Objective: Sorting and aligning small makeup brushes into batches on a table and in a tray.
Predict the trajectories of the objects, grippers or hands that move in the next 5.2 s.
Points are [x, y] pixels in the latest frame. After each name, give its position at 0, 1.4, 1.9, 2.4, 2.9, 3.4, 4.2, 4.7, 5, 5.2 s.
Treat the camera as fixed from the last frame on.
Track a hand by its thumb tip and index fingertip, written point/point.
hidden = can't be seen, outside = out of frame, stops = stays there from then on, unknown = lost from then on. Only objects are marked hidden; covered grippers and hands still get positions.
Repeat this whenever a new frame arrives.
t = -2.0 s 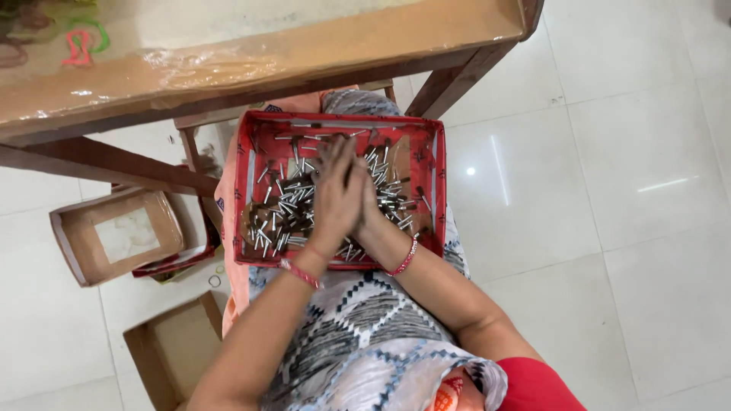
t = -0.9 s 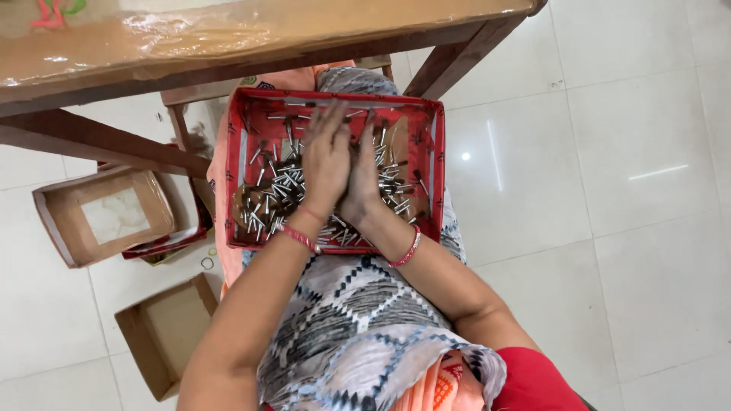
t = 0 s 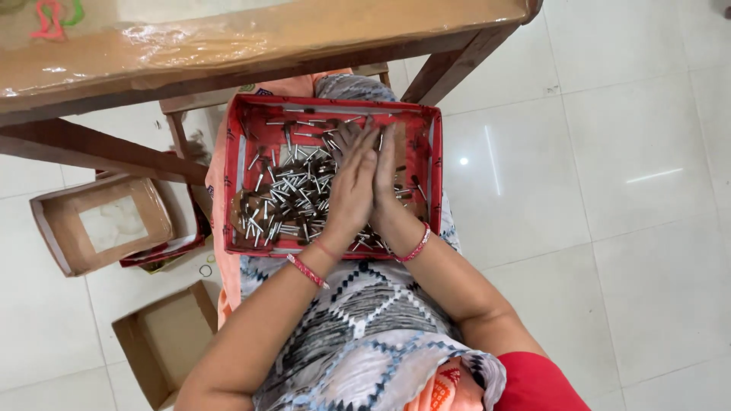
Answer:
left hand: [371, 154]/[375, 130] [378, 145]/[378, 120] [391, 140]/[395, 118] [393, 146]/[397, 122] [393, 152]/[395, 123] [403, 154]/[403, 128] [393, 142]/[389, 113] [388, 142]/[386, 114] [387, 147]/[383, 117] [376, 155]/[373, 123]
right hand: [387, 125]/[340, 116] [411, 150]/[379, 135] [423, 140]/[383, 130] [419, 137]/[381, 121] [415, 134]/[380, 117] [425, 134]/[382, 122] [418, 122]/[379, 112] [411, 119]/[375, 109] [408, 122]/[370, 110] [398, 113]/[383, 106]

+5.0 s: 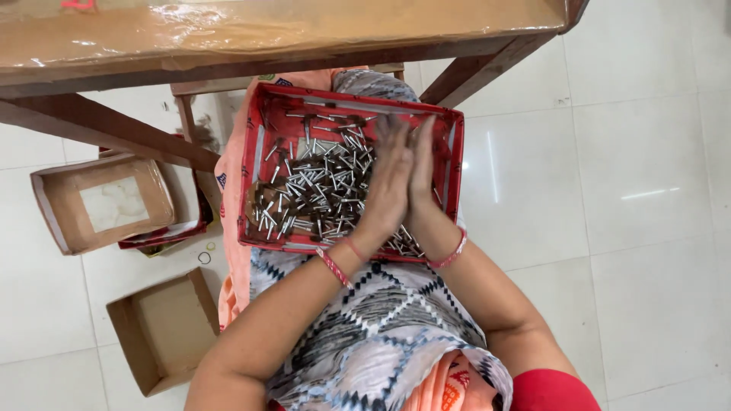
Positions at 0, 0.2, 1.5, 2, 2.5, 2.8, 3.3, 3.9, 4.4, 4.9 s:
left hand: [406, 153]/[401, 122] [395, 160]/[392, 127] [331, 230]/[331, 221] [305, 213]/[299, 198] [328, 235]/[325, 226] [324, 266]/[321, 260] [352, 239]/[364, 222] [295, 193]/[297, 182] [315, 217]/[320, 198] [270, 199]/[271, 191]
right hand: [427, 129]/[387, 114] [417, 119]/[400, 110] [347, 232]/[349, 216] [349, 228]/[356, 217] [376, 212]/[377, 203] [430, 166]/[432, 177] [420, 169]/[408, 161] [407, 168]/[407, 187] [377, 193]/[369, 191] [377, 191]/[384, 198]

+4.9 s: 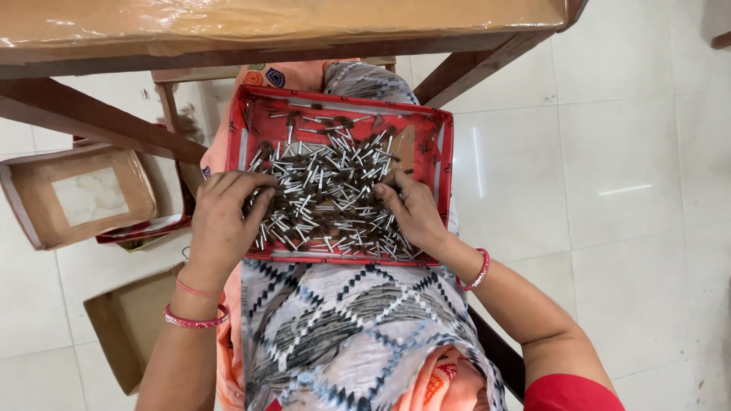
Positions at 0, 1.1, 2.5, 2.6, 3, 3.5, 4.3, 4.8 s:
left hand: [271, 192]/[271, 184] [204, 118]/[207, 98] outside outside outside outside outside outside
right hand: [378, 185]/[385, 192] outside outside outside outside outside outside outside

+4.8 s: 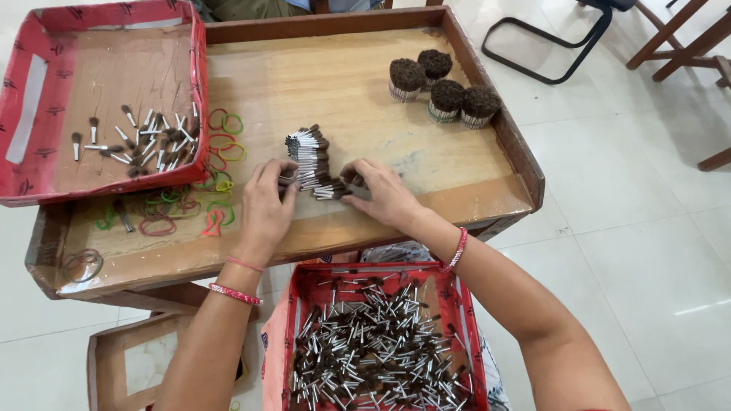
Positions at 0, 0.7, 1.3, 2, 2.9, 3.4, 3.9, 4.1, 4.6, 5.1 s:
bundle of small makeup brushes: [314, 174] [308, 184] [302, 172] [331, 158] [411, 213] [403, 279] [377, 318] [372, 298] [362, 295] [363, 295]
left hand: [293, 183]/[292, 167] [281, 177]/[275, 161] [274, 174]/[267, 159] [315, 197]/[295, 145] [346, 219]/[350, 208] [386, 283]/[393, 245] [383, 339]/[397, 289] [366, 309]/[363, 261] [319, 270]/[340, 253] [333, 268]/[346, 254]
right hand: [344, 199]/[345, 176] [320, 205]/[310, 155] [313, 188]/[301, 157] [323, 168]/[318, 159] [400, 207]/[394, 204] [388, 268]/[377, 265] [364, 300]/[352, 290] [370, 273]/[353, 273] [372, 273]/[355, 270] [371, 272]/[359, 273]

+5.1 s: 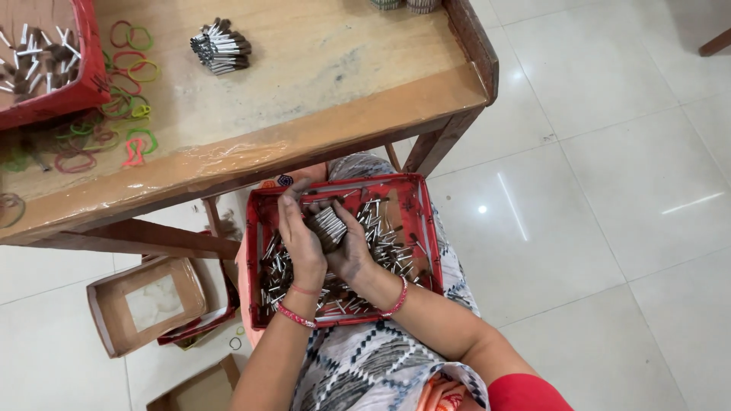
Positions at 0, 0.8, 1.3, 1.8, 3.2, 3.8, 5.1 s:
left hand: [289, 199]/[306, 185] [338, 216]/[331, 196] [340, 220]/[331, 199] [324, 209]/[317, 185] [340, 219]/[331, 198] [345, 214]/[336, 194] [328, 255]/[318, 246]
right hand: [338, 204]/[325, 205] [346, 217]/[322, 211] [348, 223]/[324, 217] [331, 211]/[310, 206] [343, 214]/[321, 205] [352, 214]/[329, 206] [350, 201]/[329, 197]

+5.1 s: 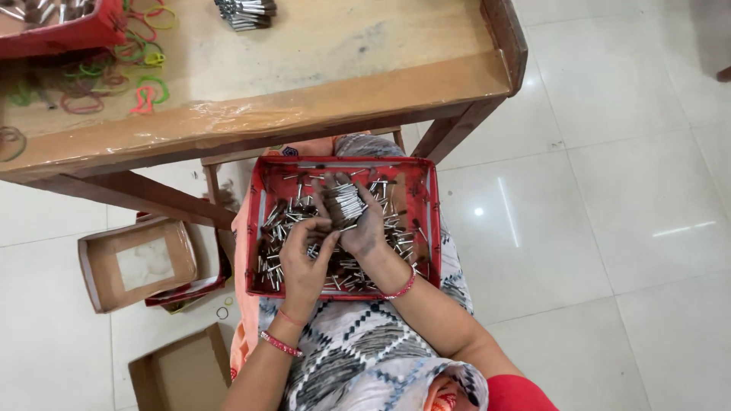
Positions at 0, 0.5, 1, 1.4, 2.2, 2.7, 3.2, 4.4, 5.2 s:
bundle of small makeup brushes: [344, 203] [338, 202] [329, 212] [334, 209] hidden hidden hidden hidden hidden
left hand: [334, 234]/[325, 223] [333, 226]/[326, 223] [295, 194]/[296, 175] [291, 193]/[300, 174] [325, 178]/[318, 156] [328, 184]/[323, 159] [346, 200]/[338, 179] [335, 184]/[328, 164] [330, 176]/[321, 154]
right hand: [359, 183]/[339, 176] [360, 179]/[334, 180] [343, 190]/[325, 191] [356, 186]/[330, 187] [346, 193]/[323, 184] [345, 195]/[322, 183] [345, 196]/[322, 187] stops

